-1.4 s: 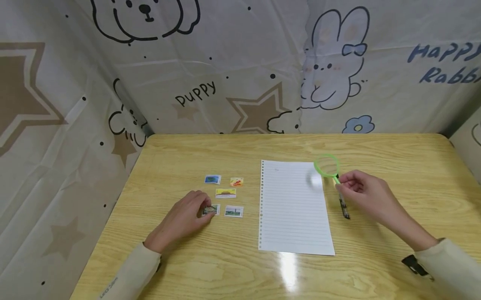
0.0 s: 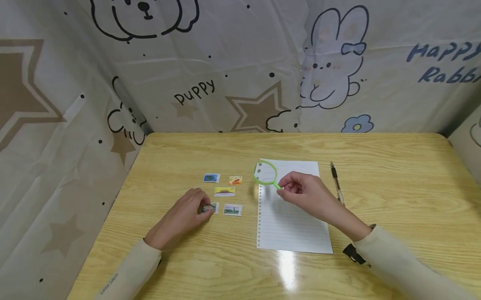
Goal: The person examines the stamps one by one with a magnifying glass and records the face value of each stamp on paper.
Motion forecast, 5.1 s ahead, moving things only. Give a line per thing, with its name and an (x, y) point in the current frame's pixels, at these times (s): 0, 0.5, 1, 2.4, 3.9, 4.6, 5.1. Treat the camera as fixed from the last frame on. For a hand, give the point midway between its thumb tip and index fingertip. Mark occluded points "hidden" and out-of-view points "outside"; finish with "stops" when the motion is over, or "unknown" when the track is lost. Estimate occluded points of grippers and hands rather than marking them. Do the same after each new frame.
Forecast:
green magnifying glass: (268, 176) (248, 185) (230, 192) (220, 207) (271, 170) (305, 165) (328, 167)
right hand: (278, 190) (260, 198) (245, 203) (235, 216) (277, 186) (307, 182) (326, 183)

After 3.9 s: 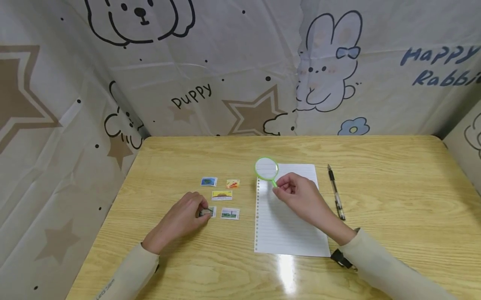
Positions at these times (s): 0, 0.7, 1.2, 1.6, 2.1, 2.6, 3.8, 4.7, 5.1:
green magnifying glass: (268, 172) (302, 168) (324, 169) (344, 174) (361, 181) (364, 187) (362, 191) (361, 190) (360, 187)
left hand: (209, 211) (208, 211) (209, 211) (209, 211) (208, 211) (213, 208) (259, 206) (263, 211) (262, 212)
right hand: (274, 188) (304, 184) (323, 186) (341, 190) (357, 195) (360, 200) (358, 203) (360, 202) (353, 192)

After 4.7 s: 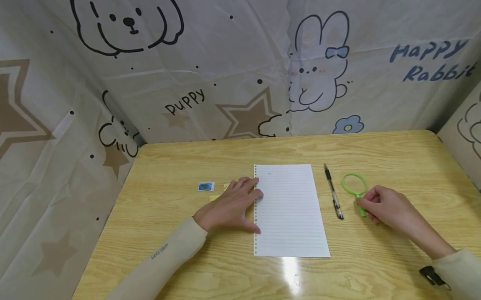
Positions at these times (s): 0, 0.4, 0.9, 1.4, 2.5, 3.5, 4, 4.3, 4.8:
black and clear pen: (334, 192) (334, 192) (334, 192) (331, 192) (328, 170) (360, 168) (332, 164) (315, 165) (299, 161)
right hand: (356, 200) (349, 190) (335, 192) (330, 192) (327, 174) (332, 163) (309, 164) (296, 166) (285, 166)

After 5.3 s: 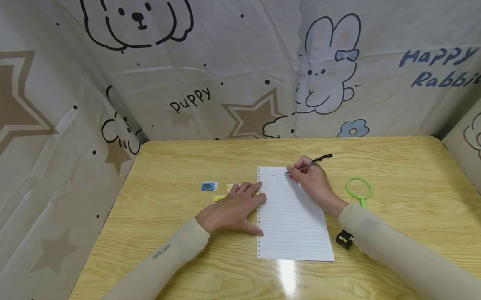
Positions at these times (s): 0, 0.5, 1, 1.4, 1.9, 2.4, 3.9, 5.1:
black and clear pen: (310, 164) (311, 164) (312, 164) (314, 164) (314, 164) (316, 162) (320, 167) (331, 174)
right hand: (289, 169) (291, 170) (292, 170) (295, 169) (295, 169) (294, 167) (313, 159) (331, 168)

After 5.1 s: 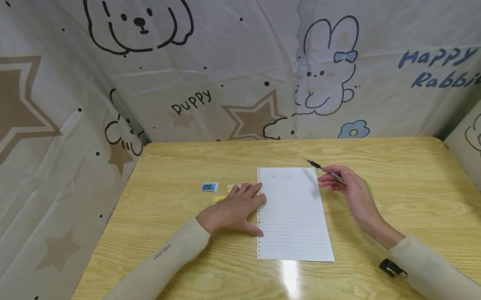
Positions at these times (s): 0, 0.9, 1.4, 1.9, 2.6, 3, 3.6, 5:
black and clear pen: (331, 174) (341, 185) (338, 192) (334, 196) stops
left hand: (263, 218) (263, 217) (263, 218) (262, 217) (262, 218) (263, 217) (258, 208) (228, 200)
right hand: (330, 169) (330, 185) (325, 194) (322, 201) (322, 201) (322, 200) (326, 197) (361, 202)

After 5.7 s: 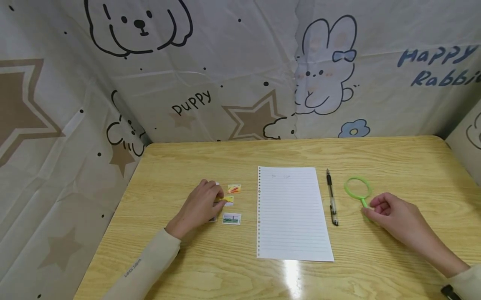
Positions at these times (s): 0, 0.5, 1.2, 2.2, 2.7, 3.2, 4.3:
green magnifying glass: (359, 192) (357, 192) (352, 186) (308, 180) (283, 184) (264, 187) (238, 197)
right hand: (364, 206) (364, 207) (360, 202) (320, 195) (298, 197) (279, 198) (256, 205)

